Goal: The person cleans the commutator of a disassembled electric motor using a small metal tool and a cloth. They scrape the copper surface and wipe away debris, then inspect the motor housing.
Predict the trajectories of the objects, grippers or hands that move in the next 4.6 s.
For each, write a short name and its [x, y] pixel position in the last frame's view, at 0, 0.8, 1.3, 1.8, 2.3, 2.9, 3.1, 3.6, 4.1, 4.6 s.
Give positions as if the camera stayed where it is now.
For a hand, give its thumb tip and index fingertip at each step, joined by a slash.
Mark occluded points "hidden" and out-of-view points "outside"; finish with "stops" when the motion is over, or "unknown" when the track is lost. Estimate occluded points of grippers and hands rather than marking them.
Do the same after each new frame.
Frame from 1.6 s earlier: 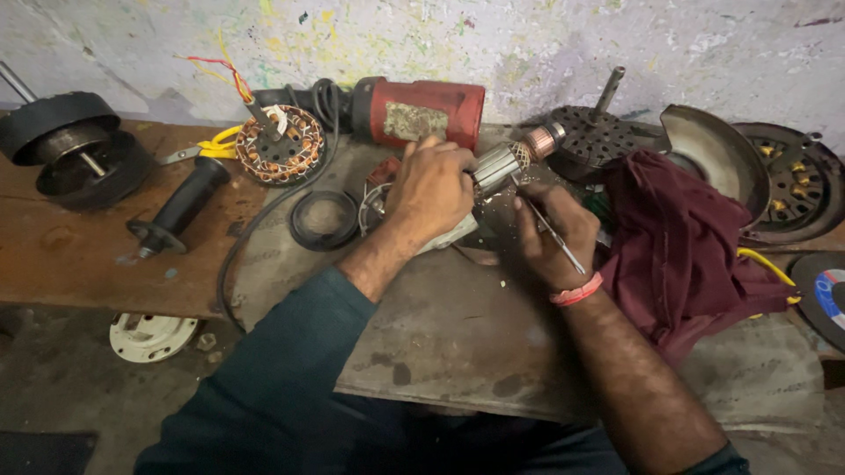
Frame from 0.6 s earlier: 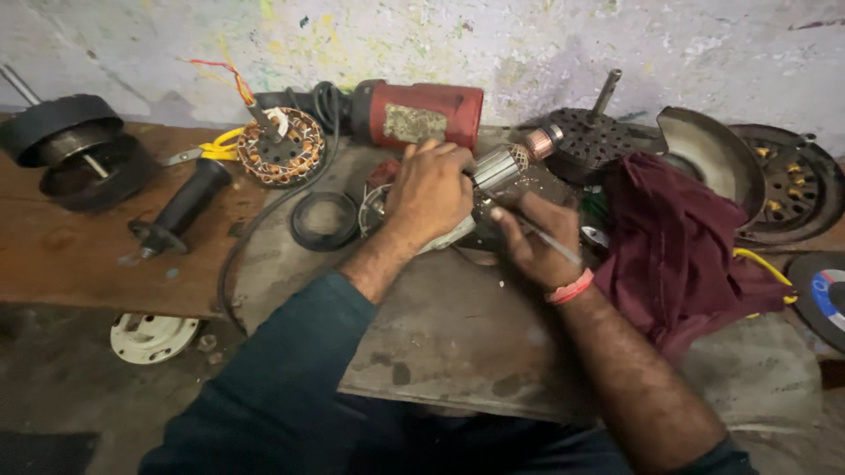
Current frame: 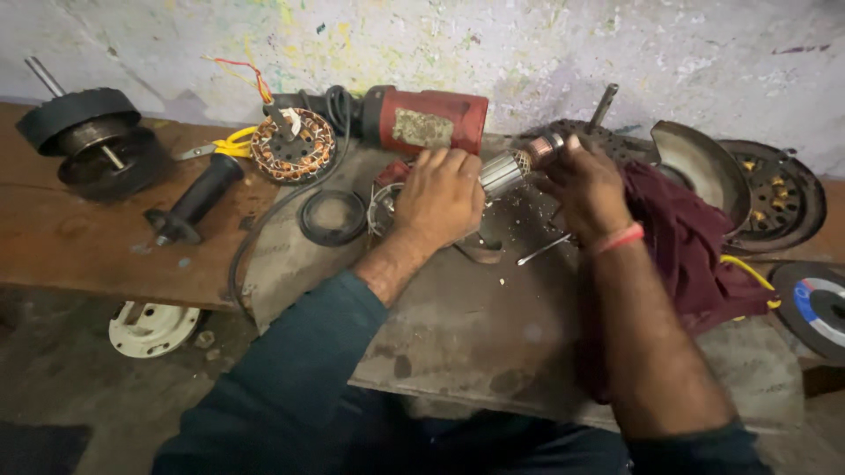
motor armature with gray gear head: [470, 189] [456, 200] stops
left hand: [479, 182]/[473, 173] [426, 254]/[367, 152] [427, 254]/[376, 155] [427, 255]/[399, 163] [401, 218]/[403, 196] stops
right hand: [572, 142]/[558, 132] [554, 154]/[555, 147] [556, 159]/[556, 139] [561, 162]/[556, 142] [558, 162]/[552, 143] [560, 164]/[551, 146] [554, 154]/[549, 157] [554, 153]/[551, 156] [555, 160]/[553, 147] [553, 162]/[553, 149]

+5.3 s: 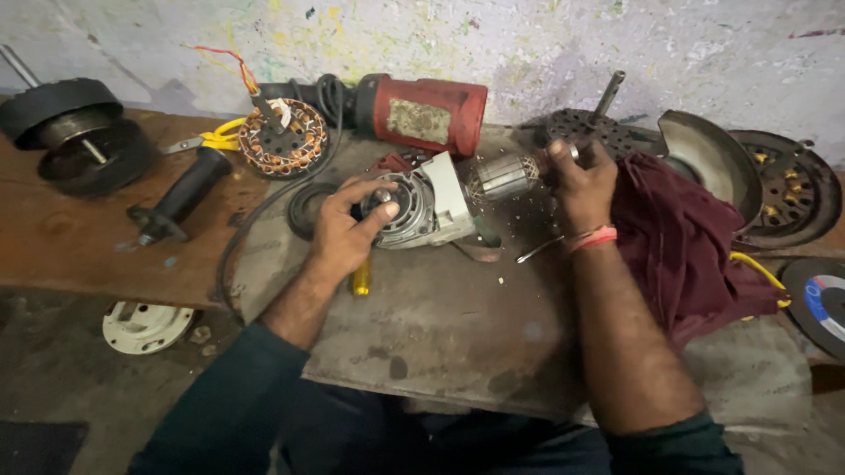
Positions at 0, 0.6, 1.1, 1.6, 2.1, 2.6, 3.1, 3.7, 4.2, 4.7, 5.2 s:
left hand: [396, 209]/[395, 188] [512, 204]/[513, 151] [509, 203]/[496, 161] [502, 217]/[499, 159] [503, 216]/[506, 160] [502, 216]/[508, 149] [504, 220]/[501, 170] [503, 218]/[497, 170] [504, 219]/[499, 171] [488, 227]/[510, 165] [489, 235]/[499, 169]
right hand: [561, 138]/[559, 143] [589, 137]/[565, 144] [589, 210]/[597, 196] [599, 209]/[615, 202] [577, 195]/[590, 189] [597, 182]/[607, 168] [571, 182]/[576, 155] [569, 176]/[570, 161] [579, 205]/[587, 204] [614, 182]/[624, 166] [579, 175]/[583, 163]

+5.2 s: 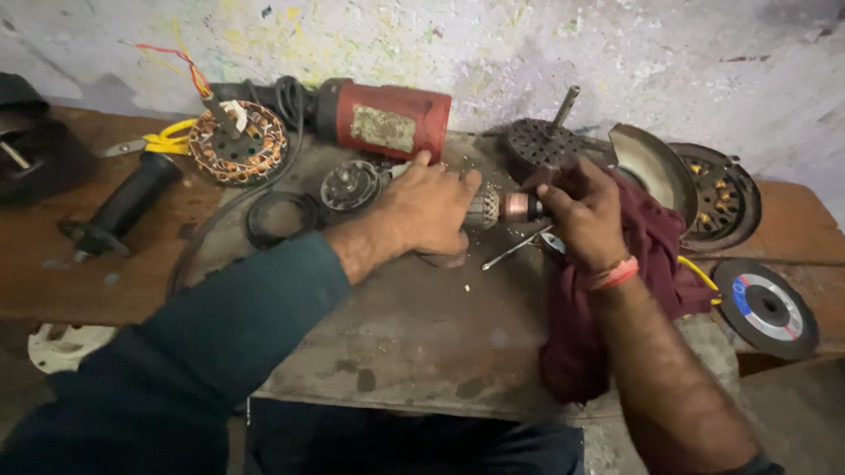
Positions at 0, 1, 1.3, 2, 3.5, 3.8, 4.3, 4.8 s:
right hand: [541, 188]/[544, 178] [522, 212]/[523, 201] [535, 248]/[512, 217] [511, 205]/[518, 215] [528, 269]/[512, 238] [537, 187]/[530, 192] [483, 320]/[463, 292] [472, 306]/[457, 285]

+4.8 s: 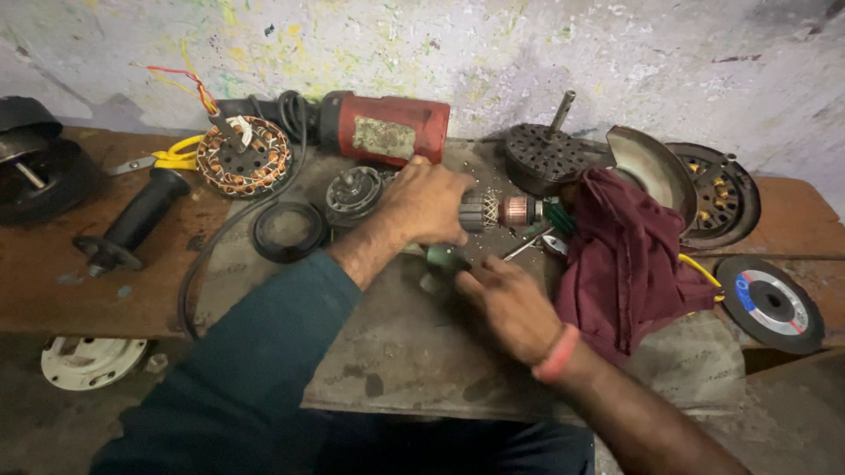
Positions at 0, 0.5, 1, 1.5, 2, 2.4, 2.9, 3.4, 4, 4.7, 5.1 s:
green-backed sandpaper strip: [446, 261] [564, 176] [537, 169] [536, 168] [513, 208] hidden hidden hidden hidden hidden hidden
left hand: [464, 246]/[468, 186] [461, 246]/[465, 196] [461, 245]/[468, 191] [462, 247]/[465, 195] [464, 252]/[469, 186] [464, 242]/[465, 195] [457, 247]/[460, 189] [452, 228]/[453, 194] [468, 246]/[457, 183] [464, 244]/[460, 183] [459, 246]/[460, 196]
right hand: [475, 304]/[460, 284] [560, 216]/[560, 207] [532, 240]/[520, 214] [519, 243]/[525, 205] [518, 215]/[532, 206] [519, 233]/[531, 236] [517, 229]/[527, 217] [520, 204]/[524, 181] [518, 231]/[520, 223] [503, 255]/[506, 241] [521, 213]/[527, 197]

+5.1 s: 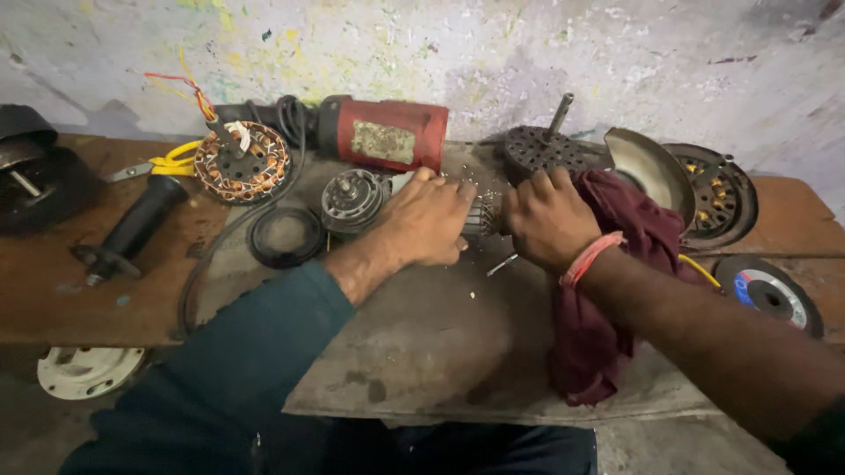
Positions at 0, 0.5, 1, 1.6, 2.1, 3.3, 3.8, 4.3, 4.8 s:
green-backed sandpaper strip: hidden hidden hidden hidden hidden hidden [565, 171] [562, 188] [563, 190]
left hand: [458, 250]/[459, 199] [468, 252]/[469, 181] [462, 243]/[463, 188] [463, 245]/[468, 189] [469, 253]/[479, 175] [459, 243]/[460, 199] [457, 221]/[462, 192] [457, 229]/[462, 191] [455, 236]/[461, 192]
right hand: [519, 215]/[526, 200] [512, 225]/[525, 220] [515, 250]/[519, 243] [515, 213]/[524, 197] [517, 228]/[530, 218] [511, 225]/[526, 212] [576, 162]/[557, 168] [573, 208]/[574, 196] [570, 192]/[568, 186]

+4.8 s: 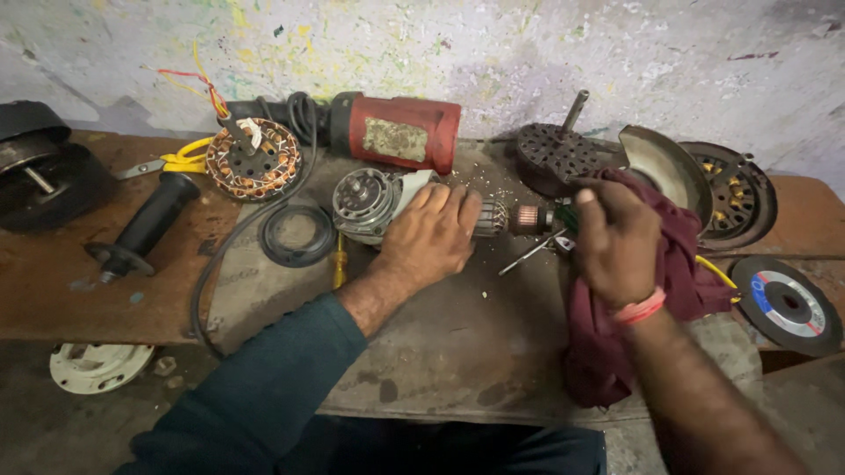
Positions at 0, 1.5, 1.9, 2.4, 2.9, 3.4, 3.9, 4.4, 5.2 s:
green-backed sandpaper strip: [578, 191] [523, 219] [522, 218] [519, 218] hidden hidden hidden hidden hidden
left hand: [466, 237]/[473, 193] [466, 241]/[474, 193] [468, 245]/[473, 193] [469, 243]/[474, 193] [474, 244]/[479, 185] [477, 245]/[479, 177] [474, 246]/[474, 189] [480, 251]/[479, 183] [473, 249]/[477, 186]
right hand: [585, 194]/[583, 187] [522, 246]/[530, 198] [522, 248]/[532, 201] [529, 229]/[530, 195] [524, 215]/[532, 199] [524, 213]/[536, 194] [520, 249]/[530, 242] [527, 227]/[537, 212] [520, 251]/[523, 242]

